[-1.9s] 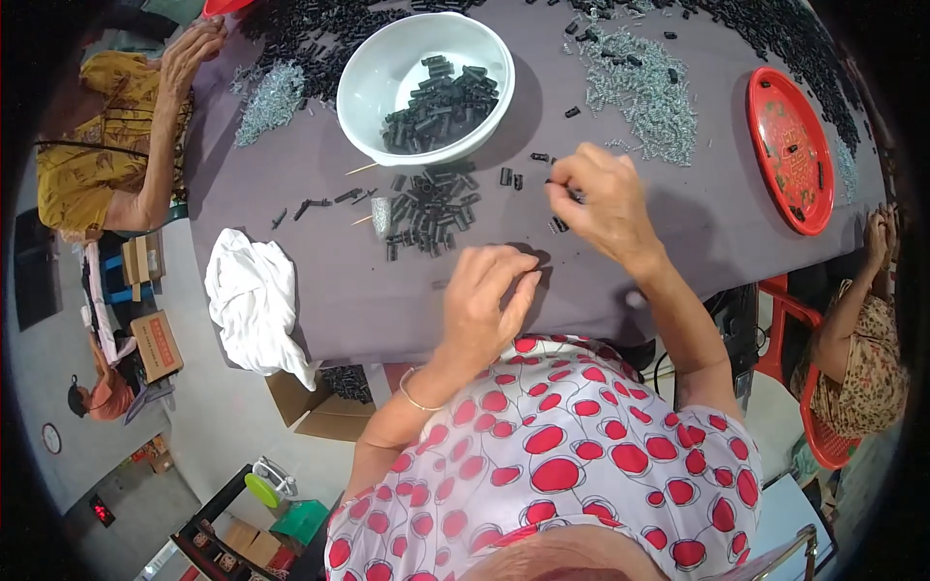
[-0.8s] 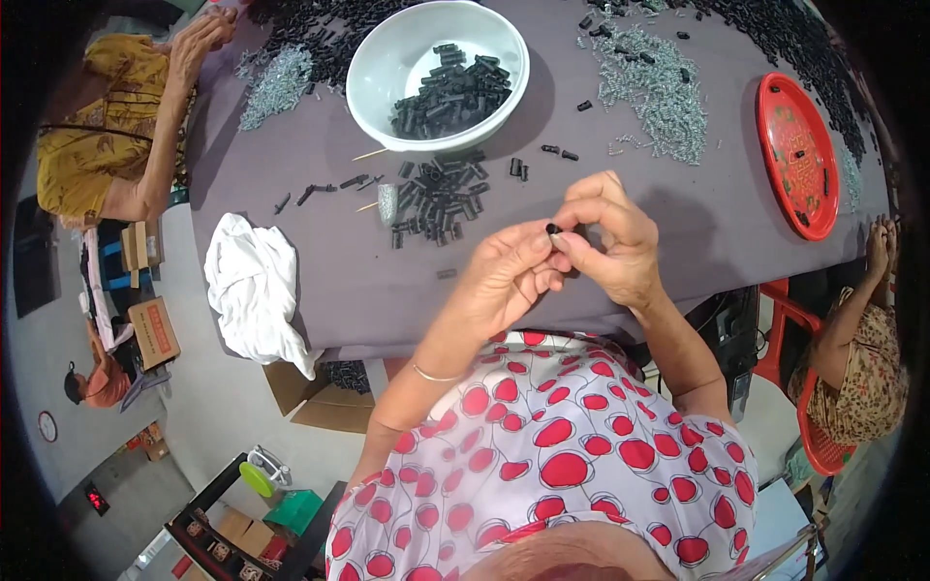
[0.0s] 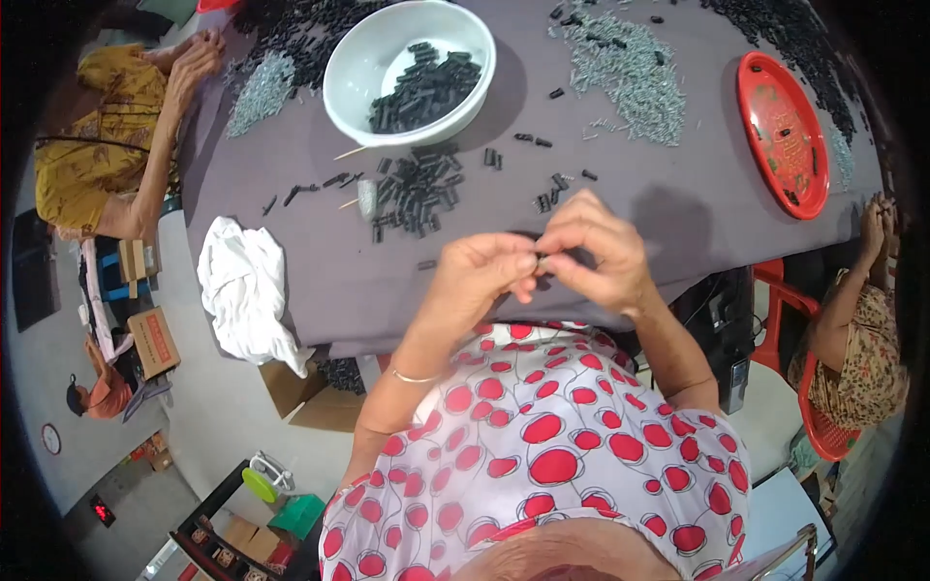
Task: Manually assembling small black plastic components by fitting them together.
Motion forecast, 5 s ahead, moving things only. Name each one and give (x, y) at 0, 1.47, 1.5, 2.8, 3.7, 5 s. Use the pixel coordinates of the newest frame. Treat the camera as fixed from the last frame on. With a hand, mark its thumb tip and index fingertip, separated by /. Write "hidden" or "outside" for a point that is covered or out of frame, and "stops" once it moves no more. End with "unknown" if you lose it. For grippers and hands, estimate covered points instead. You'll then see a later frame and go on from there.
small black plastic part: (539, 257) (537, 237) (533, 234) (537, 220) (533, 221) hidden
left hand: (523, 260)/(536, 252) (526, 242)/(535, 233) (521, 242)/(532, 233) (518, 231)/(530, 220) (526, 233)/(530, 218) (499, 232)/(518, 222)
right hand: (549, 265)/(548, 248) (585, 214)/(582, 200) (595, 204)/(592, 189) (561, 214)/(556, 202) (554, 221)/(556, 209) (525, 249)/(528, 209)

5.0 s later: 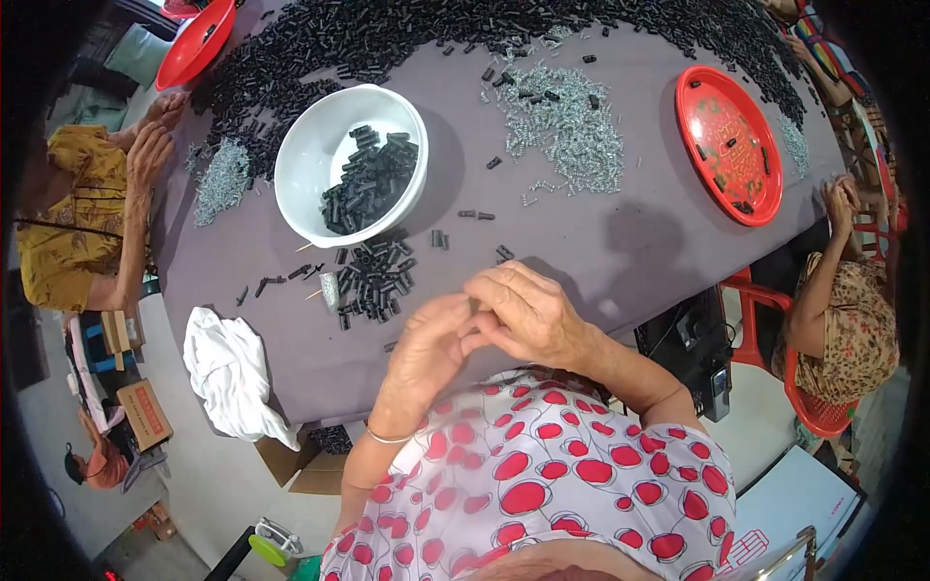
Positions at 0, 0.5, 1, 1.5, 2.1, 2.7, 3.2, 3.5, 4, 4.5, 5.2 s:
small black plastic part: hidden hidden (479, 297) (484, 298) (395, 234) hidden hidden hidden hidden hidden hidden
tiny metal spring: hidden hidden hidden hidden hidden hidden (542, 216) (537, 228) (526, 242) (526, 241) (527, 232)
left hand: (454, 307)/(470, 294) (455, 300)/(468, 293) (459, 293)/(477, 291) (462, 299)/(476, 296) (388, 254)/(378, 247) (462, 277)/(459, 261) (497, 277)/(492, 260) (507, 262)/(500, 243) (518, 249)/(514, 250) (511, 234)/(517, 248) (520, 233)/(523, 251)
right hand: (480, 318)/(475, 285) (474, 315)/(469, 282) (485, 305)/(481, 277) (488, 304)/(493, 290) (553, 213)/(556, 177) (540, 193)/(538, 185) (551, 224)/(552, 217) (545, 235)/(545, 220) (537, 250)/(538, 215) (535, 244)/(538, 208) (534, 237)/(528, 231)

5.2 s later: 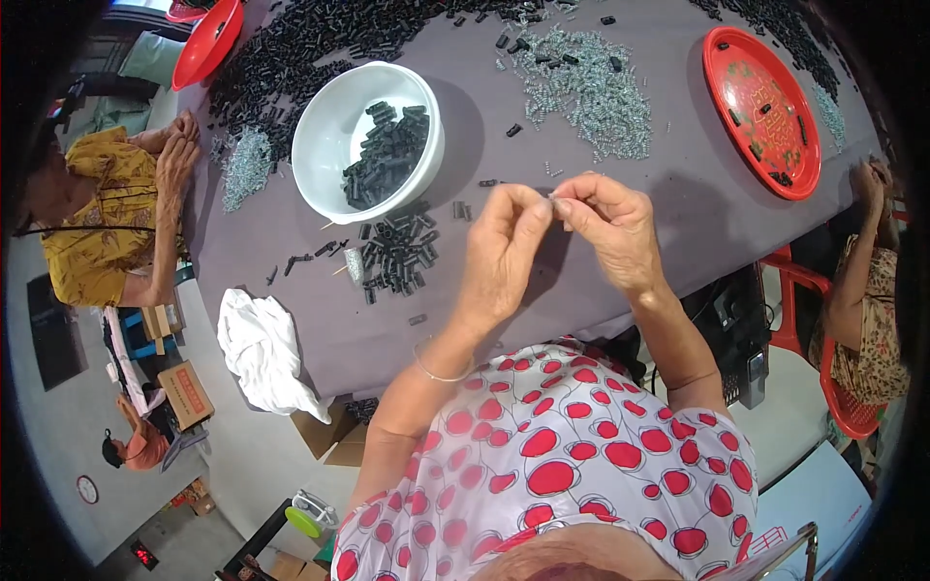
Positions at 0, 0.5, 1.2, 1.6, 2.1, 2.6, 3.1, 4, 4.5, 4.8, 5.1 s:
small black plastic part: hidden hidden (529, 218) (526, 212) (509, 247) (518, 268) (531, 316) (515, 286) (520, 274) stops
tiny metal spring: (552, 200) (561, 203) (563, 203) (563, 206) (528, 243) (519, 264) hidden hidden hidden hidden hidden
left hand: (543, 202)/(548, 220) (545, 201)/(536, 198) (515, 234)/(496, 230) (524, 223)/(512, 209) (496, 258)/(498, 236) (507, 273)/(498, 239) (519, 318)/(531, 305) (503, 292)/(516, 284) (507, 287)/(519, 274) (512, 287)/(521, 273) (514, 288)/(521, 274)
right hand: (560, 206)/(553, 200) (570, 210)/(568, 205) (572, 210)/(574, 203) (573, 213)/(574, 206) (542, 247)/(542, 238) (537, 268)/(527, 255) (541, 319)/(529, 306) (540, 244)/(533, 236) (541, 265)/(537, 251) (539, 275)/(538, 261) (539, 274)/(540, 262)

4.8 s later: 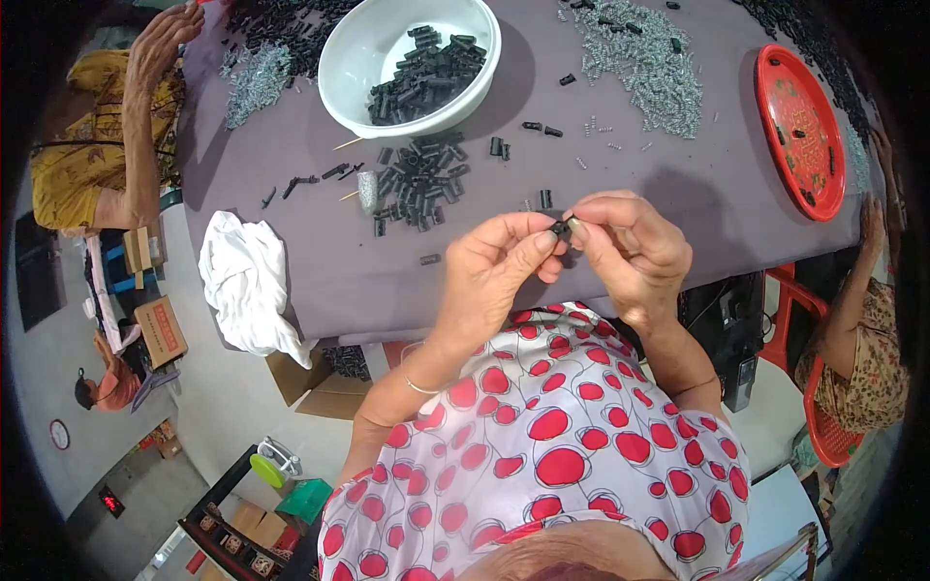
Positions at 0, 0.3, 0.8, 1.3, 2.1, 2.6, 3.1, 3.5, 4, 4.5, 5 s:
small black plastic part: (559, 228) (560, 228) (552, 228) (547, 227) (551, 225) (554, 224) (555, 230) (558, 243) (429, 84) hidden hidden
small black plastic part: (496, 145) (496, 145) (496, 145) (496, 145) (496, 145) (496, 145) (496, 145) (496, 145) (484, 134) (532, 162) (532, 162)
left hand: (545, 238)/(554, 226) (547, 239)/(554, 226) (543, 238)/(548, 229) (541, 236)/(551, 232) (550, 234)/(564, 231) (545, 226)/(555, 230) (527, 222)/(542, 229) (545, 241)/(548, 237) (415, 101)/(403, 86) (509, 226)/(506, 213) (493, 205)/(490, 191)
right hand: (575, 229)/(580, 213) (574, 229)/(580, 215) (568, 229)/(568, 218) (557, 236)/(560, 220) (563, 244)/(565, 214) (555, 246)/(557, 212) (557, 241)/(562, 213) (554, 251)/(558, 231) (519, 176)/(496, 149) (586, 195)/(579, 176) (564, 152)/(563, 140)

